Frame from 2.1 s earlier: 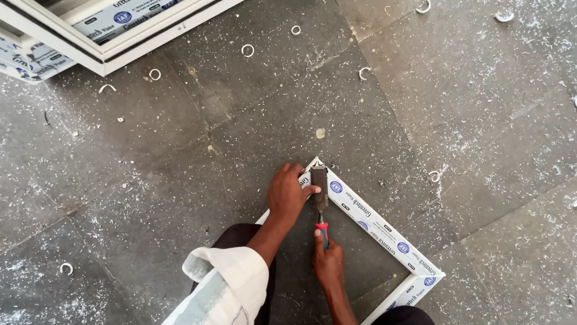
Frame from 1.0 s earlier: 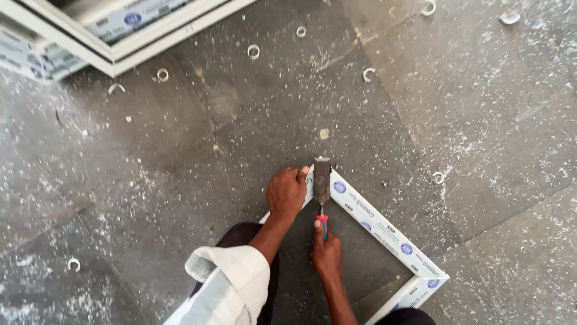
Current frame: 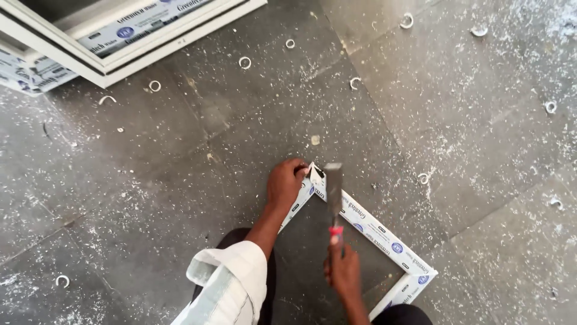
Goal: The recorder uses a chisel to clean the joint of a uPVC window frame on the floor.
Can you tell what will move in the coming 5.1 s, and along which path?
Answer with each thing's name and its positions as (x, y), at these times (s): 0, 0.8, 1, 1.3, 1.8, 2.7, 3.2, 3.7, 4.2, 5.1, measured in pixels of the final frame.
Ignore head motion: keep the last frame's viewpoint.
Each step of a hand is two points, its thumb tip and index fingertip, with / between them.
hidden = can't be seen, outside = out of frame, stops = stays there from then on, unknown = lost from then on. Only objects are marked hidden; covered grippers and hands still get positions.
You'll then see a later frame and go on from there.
chisel with red and blue handle: (335, 218) (319, 216) (318, 213) (324, 178) (332, 225) (318, 209) (344, 212) (325, 223) (323, 220) (372, 190)
left hand: (306, 168)/(304, 165) (307, 170)/(303, 166) (306, 169)/(302, 166) (301, 174)/(300, 171) (307, 172)/(302, 173) (314, 174)/(302, 174) (311, 170)/(304, 169) (316, 185)/(304, 171) (318, 183)/(303, 168) (313, 167)/(308, 159)
right hand: (337, 234)/(330, 252) (318, 231)/(316, 254) (316, 228)/(314, 252) (321, 199)/(319, 224) (332, 243)/(329, 264) (315, 222)/(313, 246) (344, 228)/(338, 248) (324, 240)/(325, 263) (320, 234)/(319, 258) (370, 206)/(361, 233)

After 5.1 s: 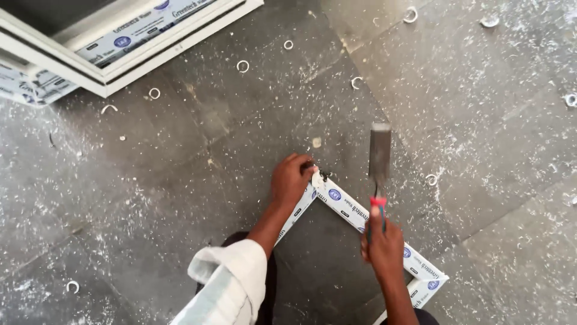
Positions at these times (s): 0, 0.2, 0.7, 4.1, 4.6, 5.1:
chisel with red and blue handle: (377, 190) (383, 222) (364, 228) hidden hidden hidden
white uPVC window frame with printed film: (353, 248) (353, 248) (353, 248) (353, 248) (353, 248) (269, 236)
left hand: (315, 167)/(310, 159) (322, 154)/(316, 152) (326, 170)/(316, 160) unknown
right hand: (376, 207)/(367, 235) (382, 238)/(373, 262) (363, 246)/(360, 269) unknown

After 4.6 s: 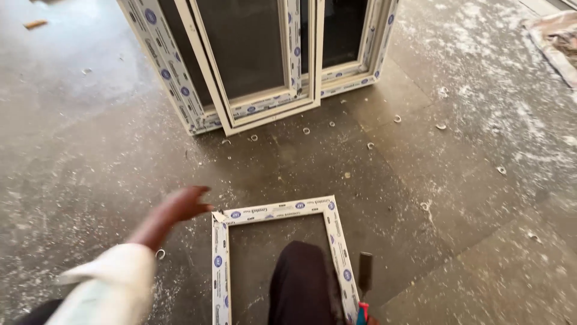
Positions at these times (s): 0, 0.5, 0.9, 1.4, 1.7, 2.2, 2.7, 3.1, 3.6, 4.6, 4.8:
chisel with red and blue handle: hidden hidden (426, 286) (353, 265) (314, 225) (296, 222) (306, 202) (308, 230) (281, 250) (298, 245) (276, 253)
white uPVC window frame with printed film: (283, 264) (287, 253) (297, 274) (329, 308) (315, 296) stops
left hand: (208, 214)/(205, 195) (221, 211)/(222, 209) (231, 249)/(230, 247) (275, 237)/(266, 219) (268, 230)/(278, 231) (263, 227)/(268, 228) (265, 224)/(262, 210) (266, 212)/(262, 202) (277, 216)/(264, 199) (264, 223)/(264, 218) (267, 219)/(266, 213)

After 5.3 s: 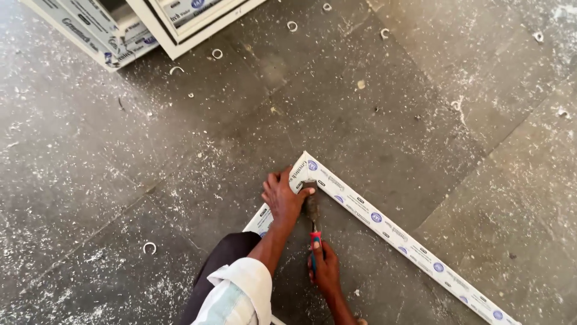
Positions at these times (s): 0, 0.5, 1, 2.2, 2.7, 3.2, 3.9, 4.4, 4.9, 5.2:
chisel with red and blue handle: (315, 229) (313, 225) (314, 225) (299, 225) (304, 222) (309, 220) (309, 214) (309, 211) stops
left hand: (313, 191)/(291, 167) (313, 189)/(290, 165) (313, 186)/(290, 165) (309, 183)/(290, 165) stops
right hand: (317, 243)/(311, 251) (315, 239)/(309, 249) (314, 236)/(311, 249) (293, 233)/(286, 238) (301, 232)/(295, 244) (307, 228)/(303, 244) (307, 222)/(304, 240) (306, 218)/(303, 236) (306, 214)/(304, 234) (306, 213)/(303, 234)

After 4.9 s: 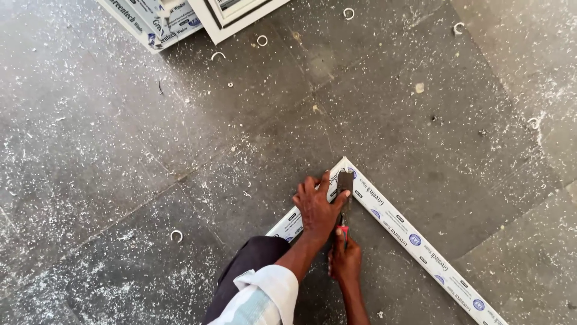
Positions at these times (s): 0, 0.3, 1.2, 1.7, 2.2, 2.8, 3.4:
chisel with red and blue handle: (343, 222) (343, 220) (397, 209) (373, 237) (354, 237) (351, 235) (350, 228)
left hand: (349, 193)/(327, 172) (349, 192)/(328, 172) (326, 186)/(322, 184) (351, 184)/(346, 167) (364, 167)/(348, 163) (347, 171)/(343, 169) (354, 191)/(344, 173)
right hand: (339, 228)/(333, 248) (339, 226)/(333, 247) (394, 221)/(380, 240) (369, 249)/(359, 264) (352, 250)/(347, 266) (350, 246)/(345, 265) (348, 238)/(344, 258)

